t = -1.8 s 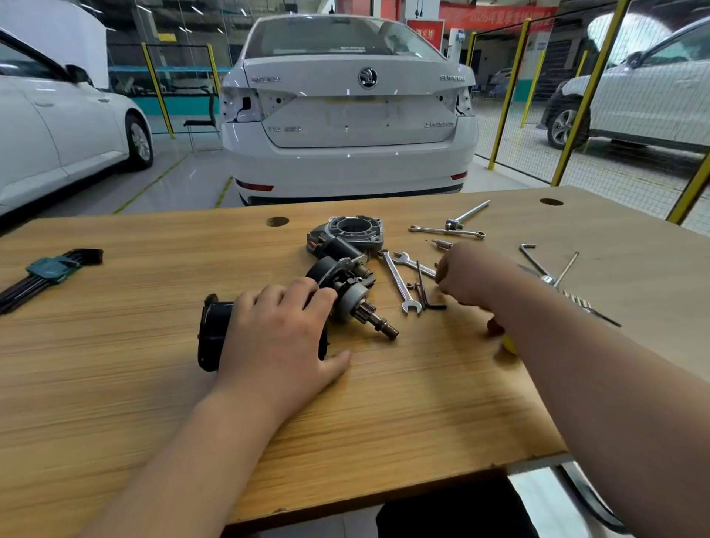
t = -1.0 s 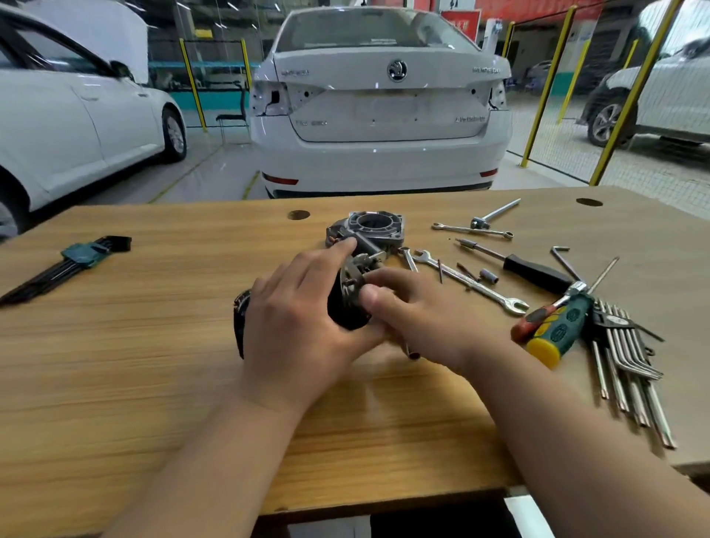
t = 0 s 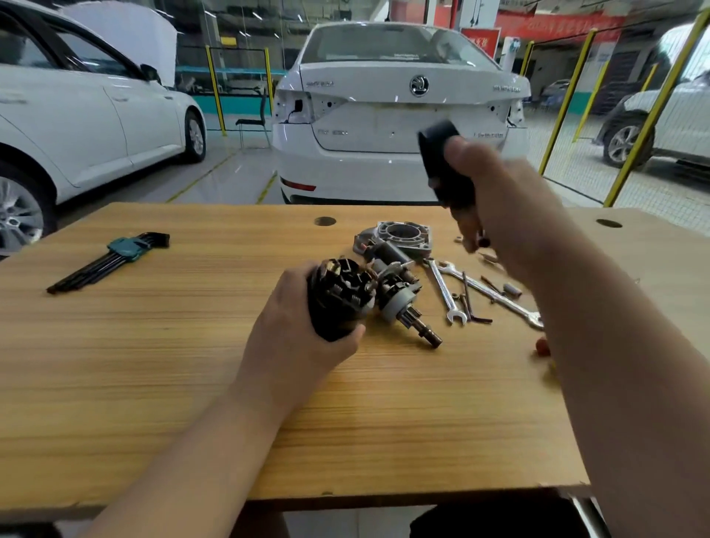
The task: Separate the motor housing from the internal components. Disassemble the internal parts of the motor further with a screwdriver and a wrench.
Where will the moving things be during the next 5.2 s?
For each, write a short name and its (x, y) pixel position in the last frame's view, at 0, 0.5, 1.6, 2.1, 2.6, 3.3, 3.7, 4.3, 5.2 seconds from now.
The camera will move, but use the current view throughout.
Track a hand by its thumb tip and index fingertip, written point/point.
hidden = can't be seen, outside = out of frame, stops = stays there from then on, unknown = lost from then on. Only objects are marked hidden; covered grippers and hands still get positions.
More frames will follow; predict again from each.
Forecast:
black cylindrical motor housing: (336, 300) (360, 316) (353, 325) (328, 317) (315, 313) (303, 297) (280, 295) (291, 286) (291, 286)
black round motor end cap: (446, 164) (478, 295) (508, 295) stops
starter drive gear and solenoid assembly: (394, 288) (394, 288) (394, 288) (394, 288) (394, 288) (394, 288) (394, 288) (413, 282) (479, 257)
left hand: (362, 332)/(329, 269) (368, 351)/(347, 276) (351, 295)/(339, 279) (302, 273)/(353, 295) (285, 264)/(333, 288) (329, 262)/(299, 286) (299, 249)/(266, 247) (391, 275)/(359, 272) (422, 338)/(368, 221)
right hand: (453, 137)/(431, 192) (513, 269)/(506, 288) (434, 307)/(429, 301) (328, 359)/(347, 291) (330, 333)/(355, 308) (414, 270)/(421, 304) (401, 272)/(409, 246) (367, 258)/(385, 262) (423, 285)/(438, 234)

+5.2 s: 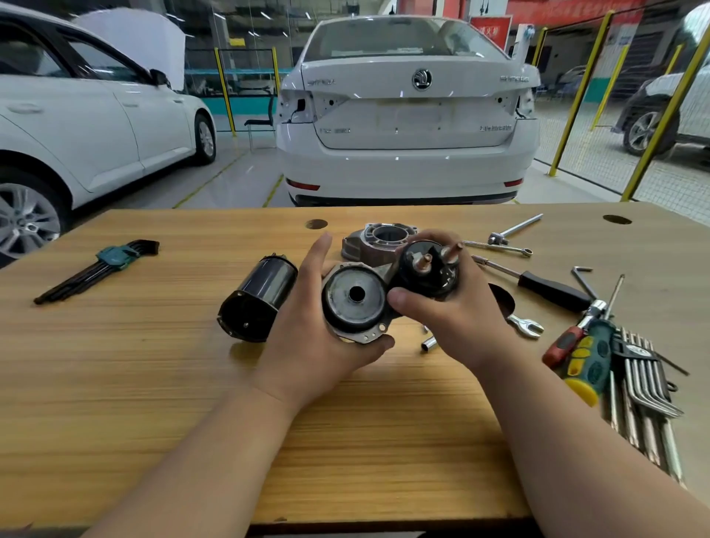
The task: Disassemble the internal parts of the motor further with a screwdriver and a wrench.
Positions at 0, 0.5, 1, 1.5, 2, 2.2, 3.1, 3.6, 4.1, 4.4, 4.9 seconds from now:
starter drive gear and solenoid assembly: (386, 288) (373, 271) (366, 277) (352, 307) (349, 311) (348, 302) (393, 325) (381, 320) (389, 331) (378, 324) (378, 272)
left hand: (394, 351)/(333, 231) (381, 325)/(304, 214) (389, 324)/(295, 213) (326, 266)/(372, 300) (330, 268)/(368, 297) (350, 287)/(327, 254) (348, 284)/(355, 378) (339, 296)/(341, 381) (345, 301)/(352, 361) (335, 287)/(335, 373) (398, 298)/(341, 242)
right hand: (389, 297)/(406, 243) (381, 302)/(406, 229) (398, 286)/(409, 239) (402, 258)/(391, 304) (407, 258)/(384, 303) (407, 269)/(402, 248) (411, 262)/(422, 319) (399, 287)/(411, 326) (417, 254)/(423, 315) (409, 261)/(404, 316) (369, 297)/(376, 313)

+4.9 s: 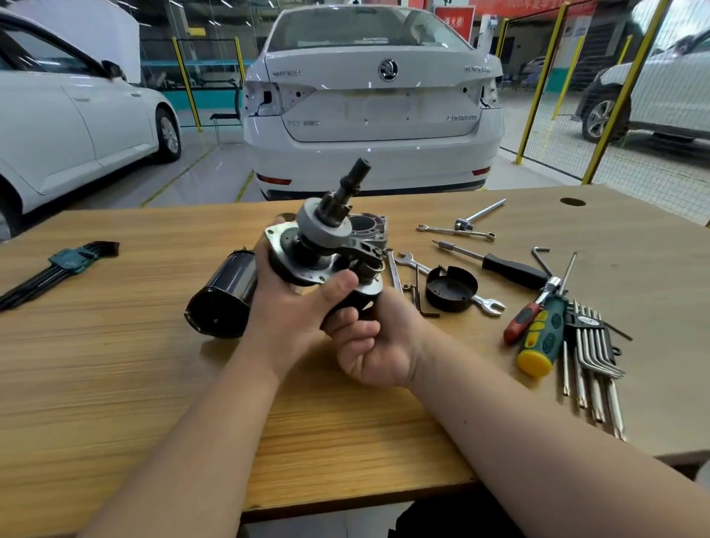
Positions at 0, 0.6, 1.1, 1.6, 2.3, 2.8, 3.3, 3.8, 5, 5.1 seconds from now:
starter drive gear and solenoid assembly: (325, 253) (278, 274) (297, 284) (274, 305) (231, 298) stops
green and yellow screwdriver: (546, 327) (546, 327) (543, 341) (535, 275) (363, 331) (376, 324) (374, 325) (377, 327) (377, 319) (377, 322)
left hand: (362, 284)/(305, 232) (297, 261)/(257, 241) (323, 272)/(296, 247) (298, 281)/(289, 251) (237, 274)/(229, 244) (236, 274)/(228, 242) stops
right hand: (336, 285)/(342, 300) (374, 276)/(359, 288) (498, 307)/(549, 310) (510, 295)/(531, 267) (419, 295)/(403, 296) (428, 292)/(414, 296) (425, 294)/(411, 300) (427, 296)/(413, 299) (418, 280)/(419, 313) (422, 281)/(416, 311)

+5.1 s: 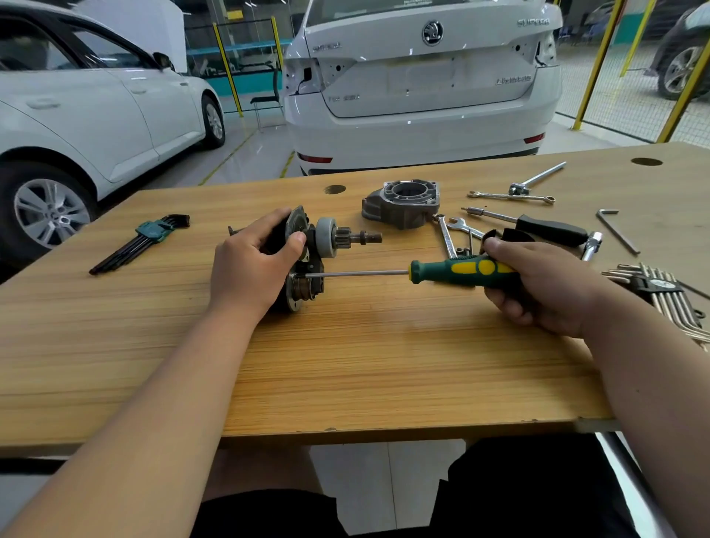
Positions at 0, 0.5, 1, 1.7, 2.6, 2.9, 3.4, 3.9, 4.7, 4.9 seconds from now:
green and yellow screwdriver: (439, 272) (439, 281) (436, 290) (439, 288) (438, 287) (440, 285) (439, 287) (438, 285) (438, 280) (434, 275)
right hand: (480, 238)/(473, 269) (479, 276)/(472, 272) (490, 300)/(455, 271) (488, 285)/(460, 262) (484, 281)/(458, 262) (484, 282)/(460, 264) (492, 285)/(459, 265) (486, 282)/(458, 264) (477, 262)/(452, 265) (469, 256)/(449, 266)

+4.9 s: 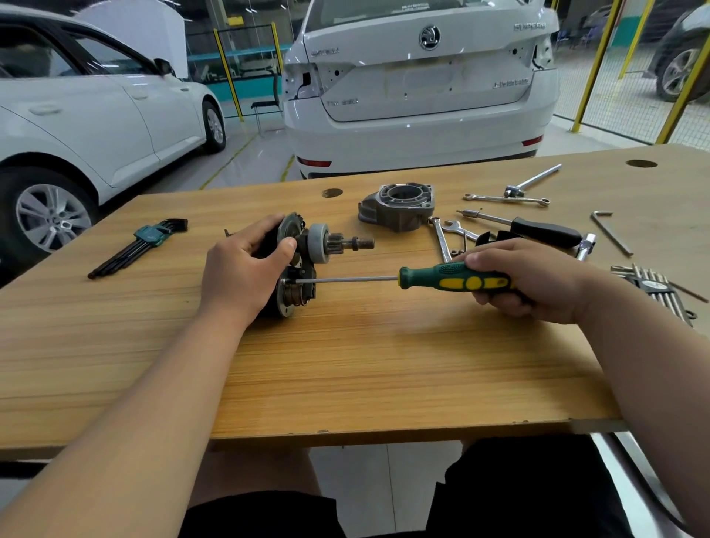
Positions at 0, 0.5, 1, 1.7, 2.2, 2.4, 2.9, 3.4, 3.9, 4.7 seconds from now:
starter drive gear and solenoid assembly: (290, 263) (288, 263) (288, 263) (289, 262) (289, 264) (293, 265) (304, 259) stops
left hand: (289, 240)/(283, 212) (285, 235)/(281, 211) (282, 232)/(277, 212) (284, 228)/(282, 215) (319, 290)/(259, 244) (320, 288)/(266, 242) (331, 280)/(285, 229) (301, 275)/(287, 230) (299, 274)/(289, 237) (301, 275)/(314, 265)
right hand: (463, 258)/(443, 268) (442, 253)/(448, 302) (428, 242)/(451, 272) (414, 288)/(417, 249) (409, 289)/(413, 249) (413, 289)/(415, 261) (424, 288)/(429, 257) (430, 285)/(433, 259) (433, 280)/(431, 253) (436, 281)/(432, 246)

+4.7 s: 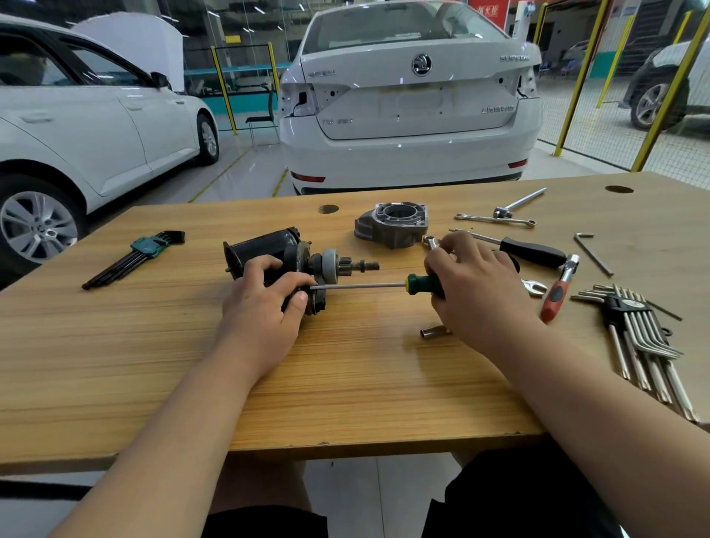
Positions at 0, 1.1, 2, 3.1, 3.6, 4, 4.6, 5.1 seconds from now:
left hand: (300, 290)/(313, 280) (295, 285)/(303, 278) (297, 286)/(303, 278) (295, 288)/(302, 263) stops
right hand: (431, 297)/(427, 263) (446, 297)/(462, 295) (535, 237)/(534, 222) (472, 284)/(469, 270) (472, 256)/(470, 249) (485, 236)/(463, 252) (468, 298)/(448, 260) (446, 289)/(444, 263)

